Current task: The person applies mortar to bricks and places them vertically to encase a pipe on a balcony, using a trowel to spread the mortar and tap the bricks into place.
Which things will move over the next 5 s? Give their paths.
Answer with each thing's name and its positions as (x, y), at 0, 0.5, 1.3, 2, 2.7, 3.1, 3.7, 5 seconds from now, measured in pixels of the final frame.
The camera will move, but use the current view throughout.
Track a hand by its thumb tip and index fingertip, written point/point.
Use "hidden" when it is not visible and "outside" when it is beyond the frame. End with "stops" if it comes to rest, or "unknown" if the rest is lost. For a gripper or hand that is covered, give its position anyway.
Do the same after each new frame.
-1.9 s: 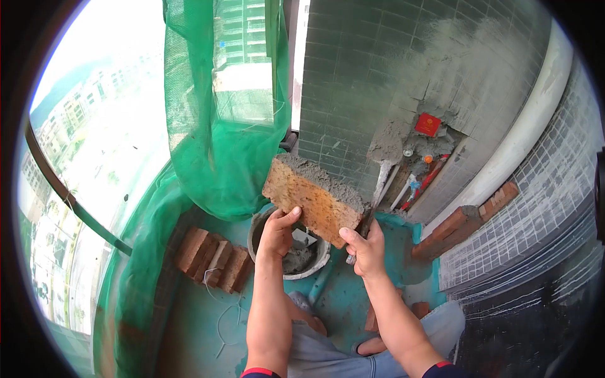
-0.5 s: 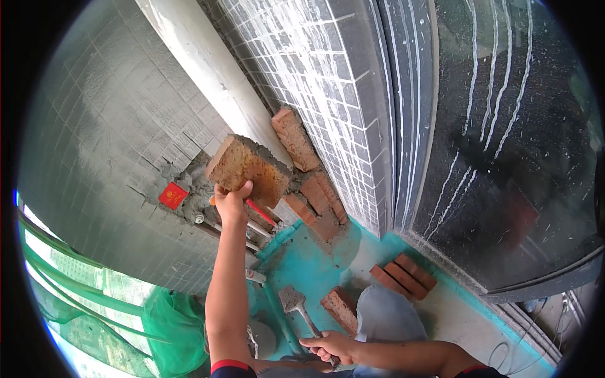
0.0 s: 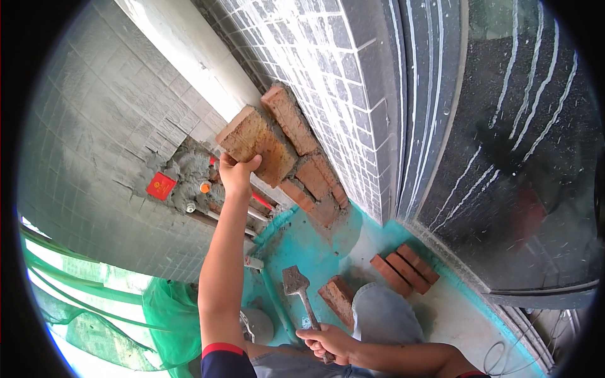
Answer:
metal bricklaying trowel: (304, 298) (302, 295) (310, 267) (271, 249) (275, 217) (270, 225) (310, 204) (285, 126)
left hand: (258, 156)/(241, 147) (259, 153)/(244, 143) (265, 153)/(248, 142) (266, 155)/(251, 137) (266, 153)/(251, 135) stops
right hand: (298, 331)/(310, 340) (297, 332)/(308, 340) (313, 316)/(317, 320) (313, 295)/(317, 282) (303, 264)/(302, 244) (303, 264)/(303, 243) (355, 270)/(354, 244) (349, 185)/(343, 163)

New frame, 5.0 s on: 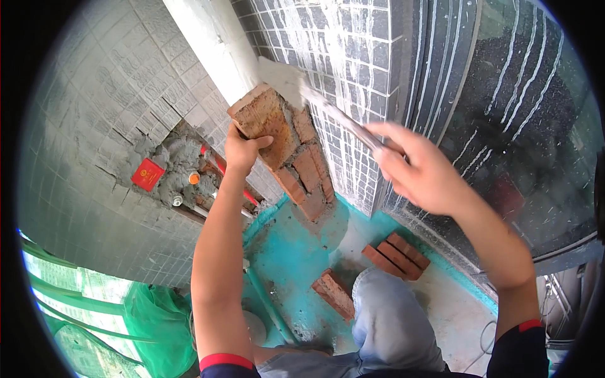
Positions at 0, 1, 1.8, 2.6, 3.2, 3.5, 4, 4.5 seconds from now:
orange-brown brick with mortared edge: (265, 124) (255, 117) (211, 168) (203, 237) (208, 235) stops
metal bricklaying trowel: (316, 98) (334, 196) (312, 169) (302, 170) (300, 168) (304, 167) stops
left hand: (269, 139)/(252, 120) (256, 125)/(237, 114) (206, 183)/(190, 167) (207, 250)/(188, 237) stops
right hand: (380, 153)/(368, 136) (380, 234)/(373, 218) (358, 185)/(343, 176) (350, 186)/(340, 176) (348, 185)/(346, 184) (358, 182)/(348, 173) (356, 187)/(347, 181) (358, 188)/(346, 175)

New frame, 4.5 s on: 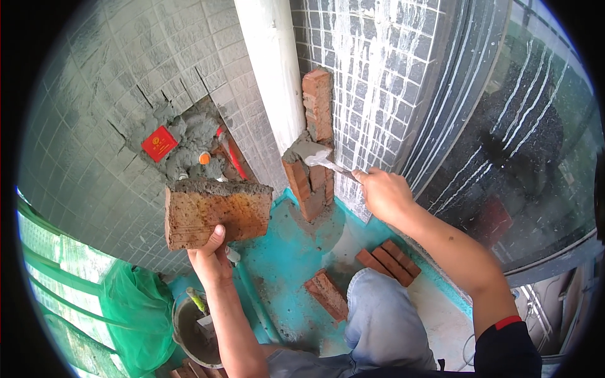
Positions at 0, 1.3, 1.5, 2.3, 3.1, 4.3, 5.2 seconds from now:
orange-brown brick with mortared edge: (217, 213) (221, 214) (223, 212) (239, 210) (265, 121) (284, 120) (285, 123)
metal bricklaying trowel: (324, 162) (350, 65) (347, 51) (351, 53) (390, 204) (364, 167) (334, 98)
left hand: (218, 228)/(197, 212) (224, 230)/(202, 212) (228, 229)/(207, 211) (244, 227)/(222, 208) (267, 131)/(248, 116) (286, 126)/(268, 118) (289, 125)/(269, 120)
right hand: (371, 186)/(359, 174) (413, 87)/(403, 74) (404, 56)/(391, 45) (408, 74)/(402, 62) (392, 271)/(389, 254) (397, 230)/(389, 210) (378, 138)/(364, 121)

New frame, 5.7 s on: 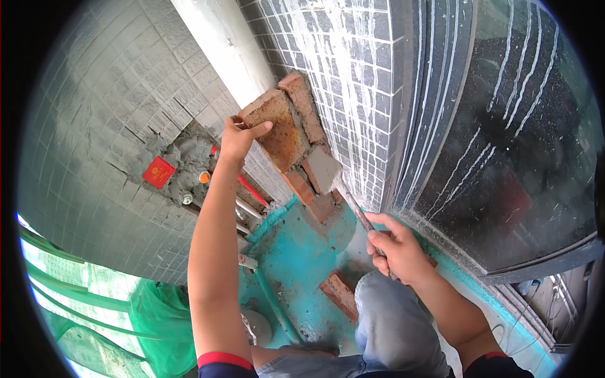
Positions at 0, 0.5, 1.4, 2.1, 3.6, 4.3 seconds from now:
orange-brown brick with mortared edge: (276, 129) (275, 129) (275, 129) (276, 132) (275, 127) (265, 120)
metal bricklaying trowel: (341, 188) (328, 193) (321, 200) (274, 204) (288, 183) (287, 156)
left hand: (271, 125)/(246, 120) (273, 134)/(258, 126) (269, 136)/(255, 126) (268, 136)/(251, 124) (270, 135)/(253, 127) (270, 137)/(256, 131)
right hand: (371, 235)/(364, 218) (331, 232)/(332, 222) (304, 231)/(297, 249) (236, 226)/(235, 237) (255, 214)/(256, 226) (264, 198)/(267, 205)

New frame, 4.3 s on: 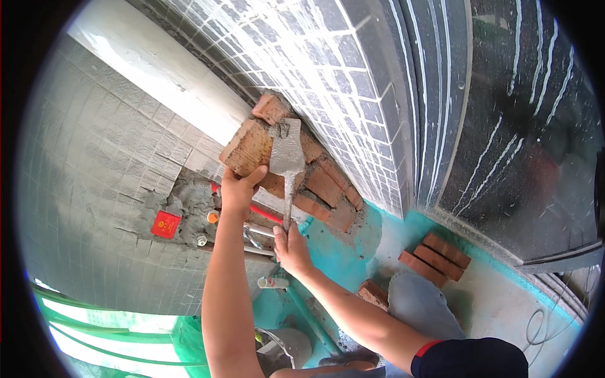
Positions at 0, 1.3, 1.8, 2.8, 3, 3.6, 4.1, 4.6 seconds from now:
orange-brown brick with mortared edge: (251, 153) (265, 167) stops
metal bricklaying trowel: (289, 180) (310, 174) (262, 339) (274, 356) (274, 344) (307, 133) (309, 126) (314, 125)
left hand: (264, 167)/(249, 162) (302, 329)/(293, 323) (257, 367)/(259, 367) (266, 367)/(261, 362) outside (338, 368)/(335, 351) (332, 362)/(327, 344) (332, 363)/(327, 346)
right hand: (273, 229)/(279, 235) (349, 227)/(360, 219) (293, 350)/(300, 349) (276, 345)/(288, 337) (288, 337)/(306, 338) (342, 190)/(349, 197) (344, 167)/(351, 148) (376, 172)/(377, 153)

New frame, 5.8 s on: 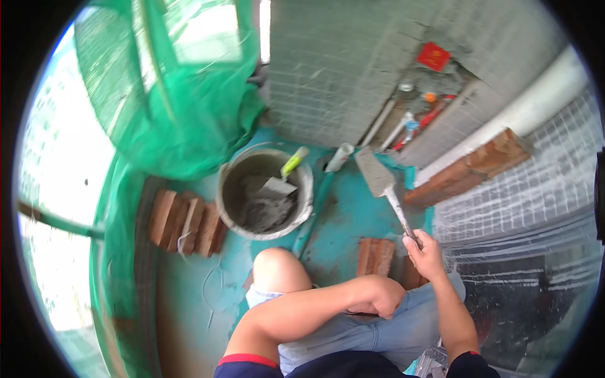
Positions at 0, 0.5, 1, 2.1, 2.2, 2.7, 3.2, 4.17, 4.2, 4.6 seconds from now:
metal bricklaying trowel: (389, 194) (280, 217) (267, 216) (501, 165) (500, 169) (507, 177) (497, 158) (462, 206) (448, 212) (448, 233)
left hand: (391, 318)/(385, 315) (381, 297)/(381, 288) (378, 309)/(391, 300) (371, 283)/(367, 269) (371, 281)/(366, 267) (375, 282)/(370, 269) (374, 281)/(367, 267) (363, 222)/(364, 217) (356, 225)/(361, 216) (334, 257)/(331, 251)
right hand: (406, 240)/(407, 242) (296, 212)/(306, 209) (301, 217)/(311, 232) (487, 197)/(495, 194) (488, 203)/(495, 197) (496, 221)/(504, 214) (473, 188)/(485, 182) (447, 250)/(452, 238) (438, 252)/(441, 241) (440, 256)/(437, 259)

